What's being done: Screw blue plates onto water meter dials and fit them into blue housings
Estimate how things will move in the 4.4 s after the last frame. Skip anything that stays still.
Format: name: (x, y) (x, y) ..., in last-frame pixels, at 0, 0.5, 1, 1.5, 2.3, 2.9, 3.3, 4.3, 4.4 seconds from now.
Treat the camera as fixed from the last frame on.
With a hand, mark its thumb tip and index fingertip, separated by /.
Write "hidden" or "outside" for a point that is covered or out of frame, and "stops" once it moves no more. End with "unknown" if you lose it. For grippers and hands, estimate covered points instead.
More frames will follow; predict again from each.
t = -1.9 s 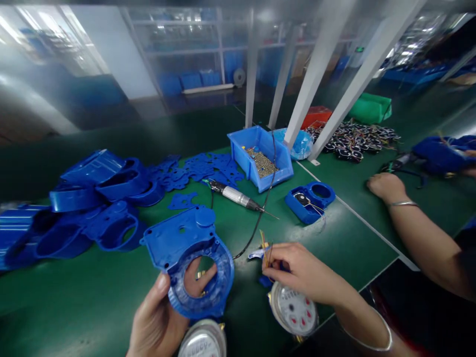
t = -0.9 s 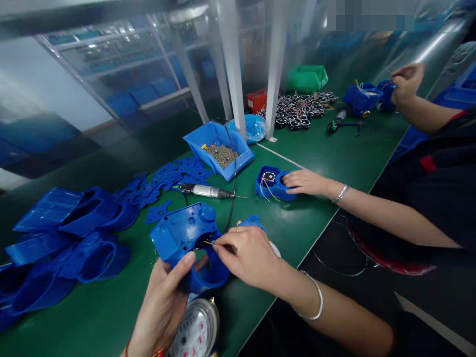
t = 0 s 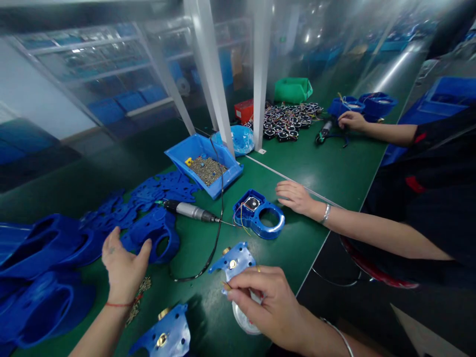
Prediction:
blue housing with wired module: (259, 214) (260, 213) (164, 285) (184, 294) (156, 311) (168, 320) (170, 325) (175, 325) (180, 331)
left hand: (157, 235)/(136, 224) (244, 222)/(246, 215) (150, 297)/(133, 299) (176, 307)/(177, 272) (153, 283)/(162, 270) (155, 289)/(172, 276) (160, 292)/(173, 289) (181, 308)/(178, 275) (185, 312)/(180, 274)
right hand: (229, 293)/(227, 301) (231, 329)/(222, 324) (231, 335)/(223, 340) (221, 348)/(213, 344) (201, 290)/(187, 292) (194, 291)/(194, 295) (195, 291)/(198, 294) (208, 293)/(201, 287) (214, 290)/(207, 284)

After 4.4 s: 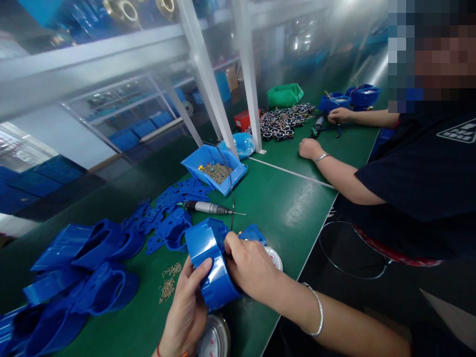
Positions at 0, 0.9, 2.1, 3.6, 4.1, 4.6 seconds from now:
blue housing with wired module: (213, 262) (244, 269) (240, 271) (251, 264) (255, 252) (253, 256)
left hand: (214, 257)/(206, 244) (224, 262)/(220, 243) (209, 227)/(215, 234) (239, 248)/(232, 258) (230, 245)/(234, 260) (202, 226)/(216, 231)
right hand: (233, 255)/(227, 250) (254, 243)/(257, 225) (252, 244)/(254, 227) (247, 223)/(243, 225) (249, 218)/(246, 219) (237, 221)/(233, 229)

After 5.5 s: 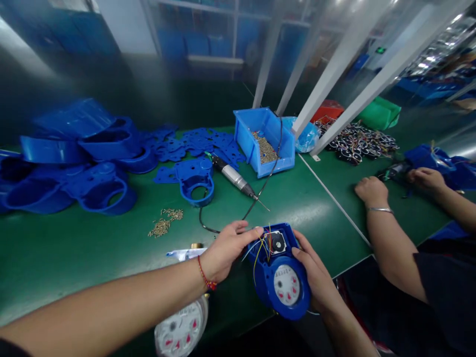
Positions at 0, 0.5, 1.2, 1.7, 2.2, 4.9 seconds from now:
blue housing with wired module: (281, 269) (272, 295) (272, 304) (273, 307) (269, 315) (333, 201)
water meter with blue plate: (286, 285) (272, 321) (268, 330) (269, 332) (266, 338) (342, 208)
water meter with blue plate: (181, 325) (181, 325) (181, 325) (181, 325) (181, 325) (204, 313)
left hand: (265, 230)/(257, 227) (264, 282)/(253, 259) (266, 280)/(255, 260) (262, 271)/(259, 264) (262, 285)/(255, 270) (193, 337)/(191, 306)
right hand: (291, 246)/(286, 231) (297, 264)/(295, 248) (287, 263)/(288, 248) (291, 262)/(293, 248) (284, 262)/(288, 251) outside/(191, 288)

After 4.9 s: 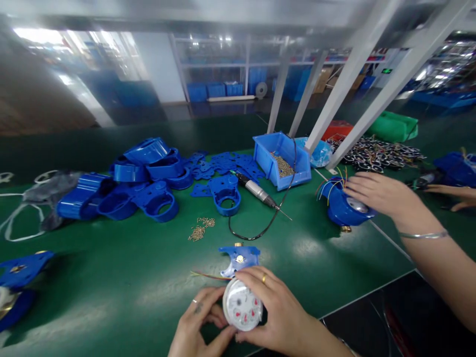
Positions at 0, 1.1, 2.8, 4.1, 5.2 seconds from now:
blue plastic meter housing: (225, 194) (225, 187) (210, 219) (259, 216) (260, 221)
water meter with blue plate: (242, 302) (309, 280) stops
left hand: (235, 320)/(231, 295) (231, 208)/(221, 211) (196, 203)/(200, 215) (267, 213)/(246, 210) (273, 217)/(248, 212)
right hand: (234, 352)/(230, 280) (315, 246)/(311, 233) (262, 237)/(255, 245) (273, 231)/(269, 238) (270, 229)/(266, 233)

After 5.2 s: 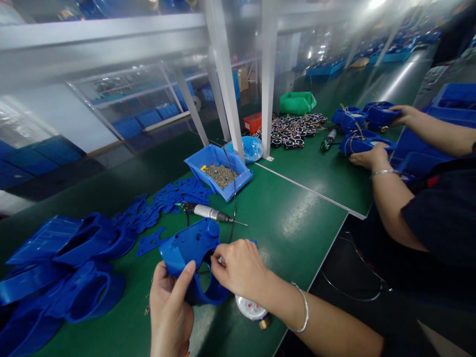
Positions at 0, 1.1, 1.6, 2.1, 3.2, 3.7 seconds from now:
blue plastic meter housing: (193, 260) (226, 268) (217, 277) (213, 286) (222, 264) (228, 258)
water meter with blue plate: (252, 303) (252, 303) (252, 303) (252, 303) (242, 290) (245, 288)
left hand: (194, 256)/(182, 255) (241, 292)/(235, 282) (201, 269)/(204, 251) (219, 261)/(226, 266) (224, 253)/(227, 260) (236, 249)/(237, 255)
right hand: (216, 256)/(216, 261) (239, 294)/(251, 233) (244, 264)/(244, 241) (245, 242)/(242, 246) (252, 242)/(252, 234) (260, 245)/(264, 238)

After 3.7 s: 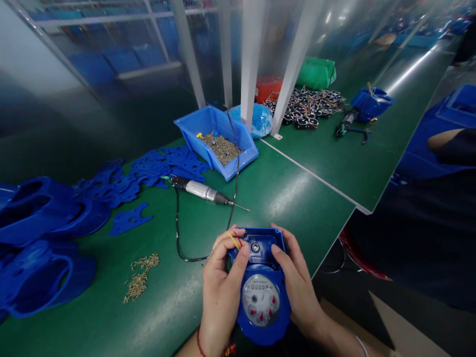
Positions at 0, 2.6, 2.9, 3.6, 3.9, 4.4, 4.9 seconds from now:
blue plastic meter housing: (260, 283) hidden hidden (276, 188) stops
water meter with blue plate: (260, 299) hidden hidden hidden (302, 174) stops

